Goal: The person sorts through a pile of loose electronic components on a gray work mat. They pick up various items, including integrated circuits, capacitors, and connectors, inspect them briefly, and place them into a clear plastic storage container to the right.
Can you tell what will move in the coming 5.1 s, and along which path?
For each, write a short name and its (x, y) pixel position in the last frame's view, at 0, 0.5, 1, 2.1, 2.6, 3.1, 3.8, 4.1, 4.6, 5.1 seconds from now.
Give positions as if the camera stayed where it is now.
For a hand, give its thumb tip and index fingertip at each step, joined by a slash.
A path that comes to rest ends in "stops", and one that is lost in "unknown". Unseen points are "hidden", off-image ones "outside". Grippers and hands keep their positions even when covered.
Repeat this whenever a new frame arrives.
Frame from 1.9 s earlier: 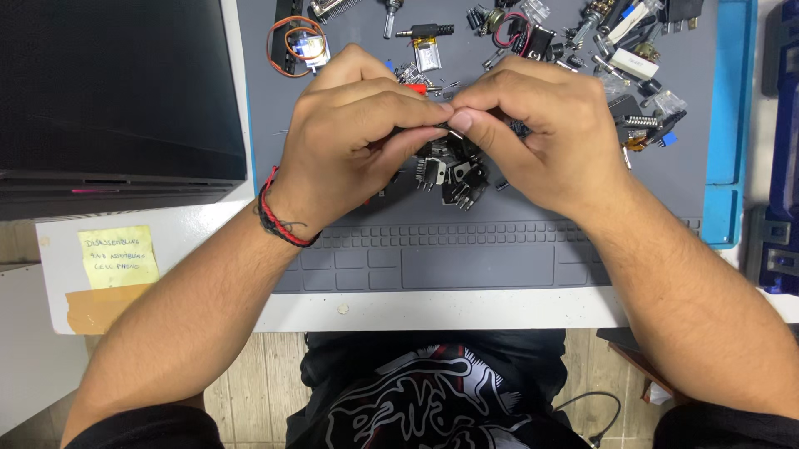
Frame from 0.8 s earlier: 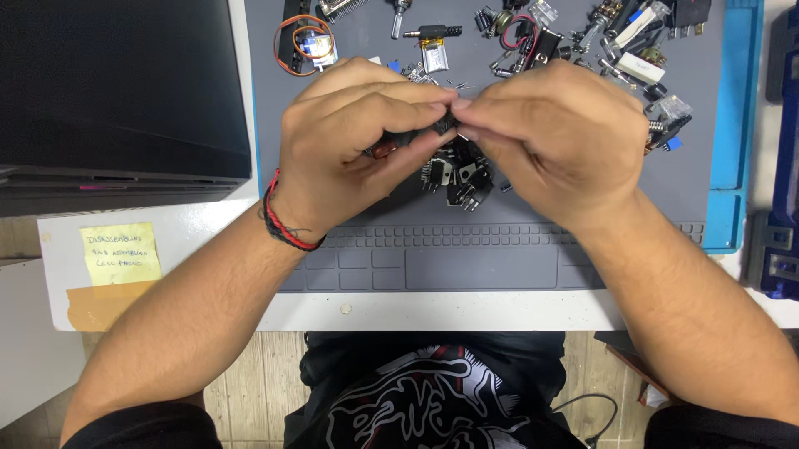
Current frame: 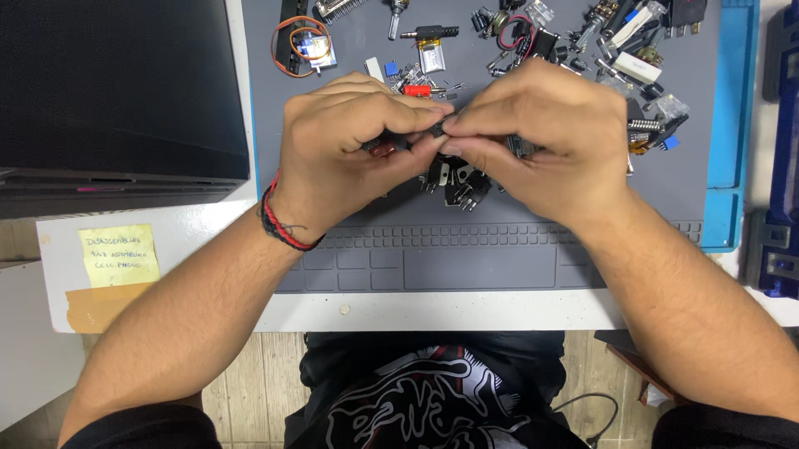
right hand: (441, 138)/(451, 130) (437, 140)/(454, 128) (438, 145)/(454, 137) (436, 130)/(455, 126) (439, 124)/(462, 122) (477, 104)/(494, 100) (471, 109)/(476, 111) (473, 107)/(470, 111) (443, 133)/(452, 121) (447, 132)/(451, 134)

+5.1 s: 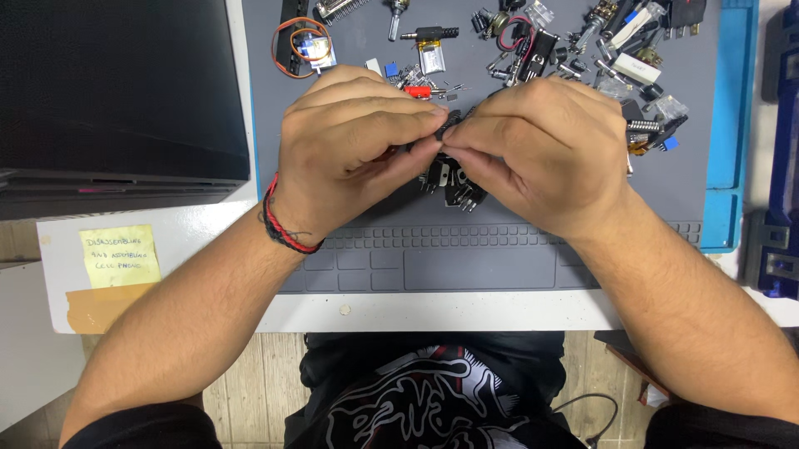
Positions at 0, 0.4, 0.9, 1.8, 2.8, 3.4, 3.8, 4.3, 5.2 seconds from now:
black IC socket: (447, 123) (345, 26) hidden hidden (396, 83) (464, 45) stops
small black rectangular component: hidden hidden (543, 184) (543, 184) (543, 184) (543, 184) (543, 184) (543, 184) (559, 112)
left hand: (442, 130)/(433, 128) (353, 29)/(343, 27) (299, 8)/(303, 13) (376, 55)/(366, 44) (407, 91)/(399, 78) (479, 37)/(474, 16) (435, 119)/(395, 128) (452, 156)/(368, 155) (455, 143)/(369, 150)
right hand: (449, 132)/(453, 134) (513, 81)/(517, 77) (519, 57)/(524, 52) (450, 118)/(415, 126) (488, 69)/(492, 55) (590, 10)/(593, 25) (563, 51)/(559, 50) (564, 200)/(582, 185) (571, 121)/(566, 99)

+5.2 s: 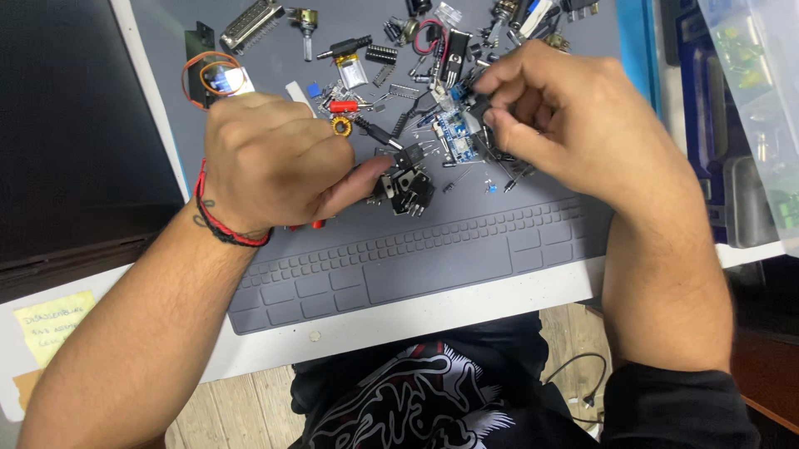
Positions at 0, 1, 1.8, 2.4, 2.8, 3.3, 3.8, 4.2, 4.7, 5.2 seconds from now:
small black rectangular component: (481, 107) (443, 119) hidden hidden hidden hidden hidden hidden hidden hidden
small blue circuit board: (458, 136) (458, 136) (458, 136) (458, 136) (458, 136) (458, 136) (458, 136) (458, 136) (458, 136) (461, 86)
left hand: (387, 154)/(303, 175) (389, 151)/(312, 167) (390, 163)/(310, 173) (390, 157)/(311, 176) (389, 161)/(307, 174) (377, 155)/(311, 174) (385, 187)/(320, 168) (299, 128)/(348, 120) (324, 146)/(343, 134) (334, 160)/(330, 158)
right hand: (494, 115)/(485, 94) (450, 125)/(430, 106) outside unknown

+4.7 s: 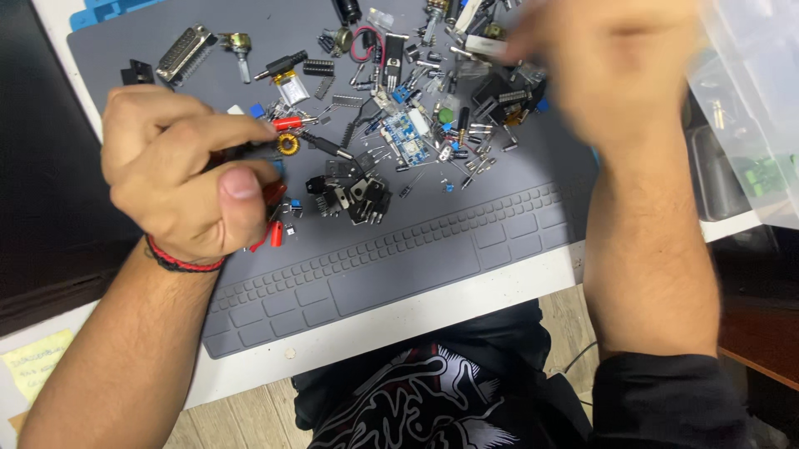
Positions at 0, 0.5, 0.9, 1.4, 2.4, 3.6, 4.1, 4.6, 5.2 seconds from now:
small blue circuit board: (407, 137) (404, 90) hidden hidden hidden hidden hidden hidden hidden
three-legged transistor with metal tab: hidden (389, 136) (389, 136) (375, 120) (333, 140) (335, 148) (337, 149) (325, 146) (332, 143)
left hand: (236, 175)/(275, 156) (251, 187)/(267, 181) (258, 180)/(267, 183) (285, 176)/(277, 165) (316, 151)/(315, 131) (318, 148)/(323, 137) (314, 145)/(323, 140) (313, 140)/(310, 136) (319, 150)/(312, 139)
right hand: (543, 11)/(510, 49) (429, 133)/(413, 111) (404, 150)/(402, 119) (389, 116)/(383, 110) (359, 128)/(362, 125) (361, 131)/(365, 139) (364, 131)/(368, 141) (359, 135)/(376, 129) (351, 137)/(367, 129)

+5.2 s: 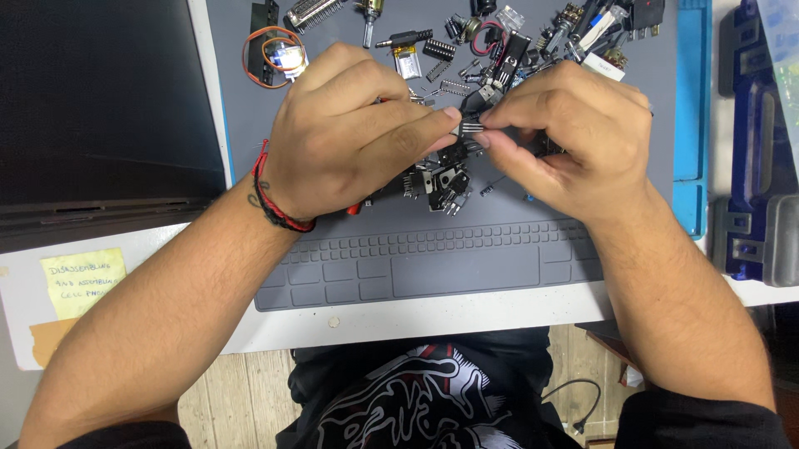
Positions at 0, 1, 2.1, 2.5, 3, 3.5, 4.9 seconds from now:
left hand: (447, 129)/(455, 116) (436, 115)/(456, 112) (453, 136)/(446, 126) (449, 133)/(446, 123) stops
right hand: (475, 125)/(493, 121) (470, 128)/(479, 121) (462, 134)/(492, 132) (466, 138)/(495, 114) (468, 125)/(493, 129) stops

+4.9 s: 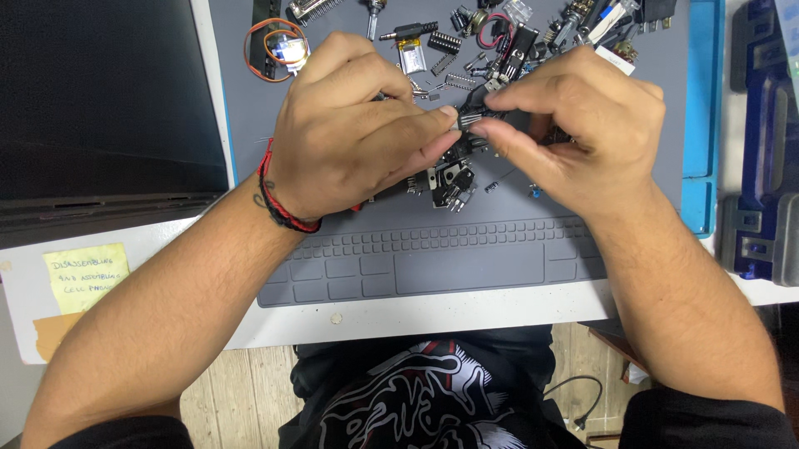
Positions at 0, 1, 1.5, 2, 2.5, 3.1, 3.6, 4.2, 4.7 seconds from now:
bunch of black power transistors: (448, 180) (448, 180) (448, 180) (448, 180) (448, 180) (438, 182) (452, 161) (457, 151) (441, 176)
left hand: (455, 123)/(446, 119) (452, 124)/(442, 118) (460, 125)/(451, 120) (459, 136)/(439, 114) (418, 113)/(429, 110) (450, 214)/(391, 152) (429, 170)/(399, 163) (450, 178)/(412, 161) (441, 182)/(414, 168)
right hand: (471, 119)/(497, 107) (466, 125)/(487, 124) (476, 119)/(484, 111) unknown

